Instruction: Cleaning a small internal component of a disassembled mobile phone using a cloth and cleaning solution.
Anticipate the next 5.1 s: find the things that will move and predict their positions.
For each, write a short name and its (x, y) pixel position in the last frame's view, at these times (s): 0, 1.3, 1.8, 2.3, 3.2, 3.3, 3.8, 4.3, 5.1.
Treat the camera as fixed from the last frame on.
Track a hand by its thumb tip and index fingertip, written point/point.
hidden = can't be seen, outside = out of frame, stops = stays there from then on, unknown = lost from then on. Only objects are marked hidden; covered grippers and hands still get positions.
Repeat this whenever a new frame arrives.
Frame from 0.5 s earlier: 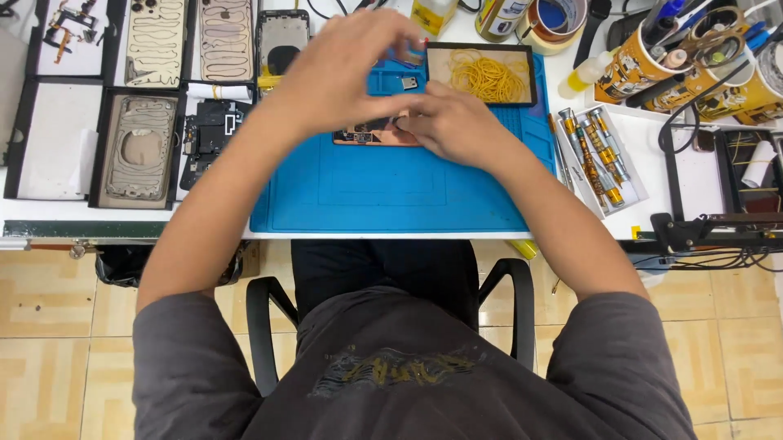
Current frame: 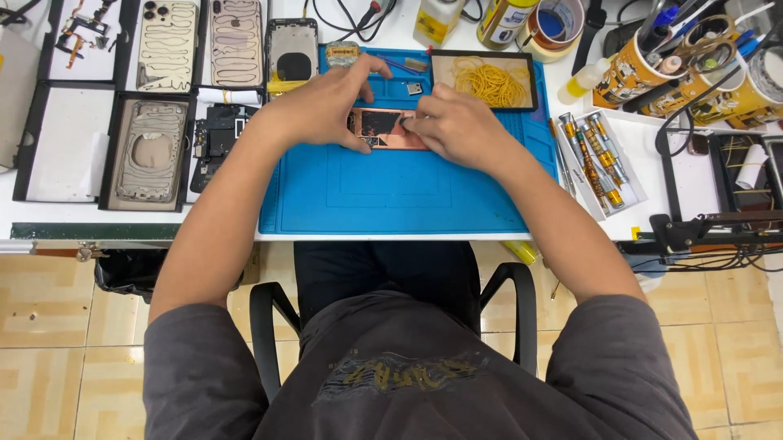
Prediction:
small grey cleaning cloth wad: (405, 125) (406, 131) (404, 134) (402, 134) (403, 127) (398, 137) stops
right hand: (411, 132)/(405, 121) (413, 136)/(410, 130) (414, 137)/(408, 134) (409, 139)/(408, 135) (411, 133)/(403, 125) (410, 143)/(399, 133) stops

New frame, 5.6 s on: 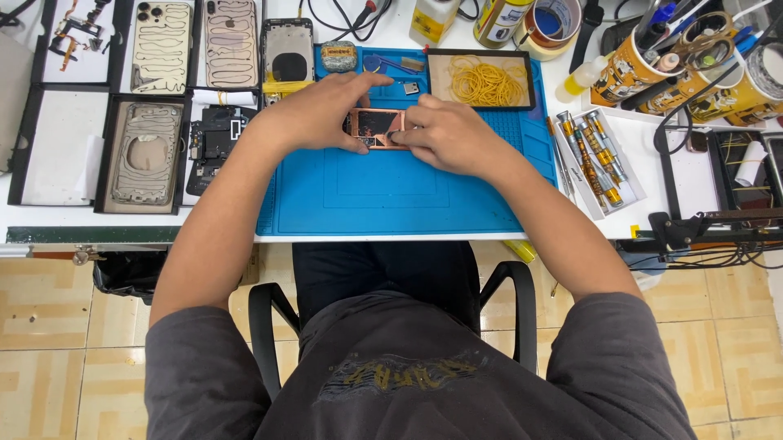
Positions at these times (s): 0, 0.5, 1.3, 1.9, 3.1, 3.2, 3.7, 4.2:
small grey cleaning cloth wad: (393, 138) (403, 121) (397, 134) (394, 136) (402, 116) stops
right hand: (407, 147)/(394, 136) (412, 128)/(401, 118) (407, 141)/(398, 132) (406, 144)/(397, 134) (410, 121)/(402, 112) stops

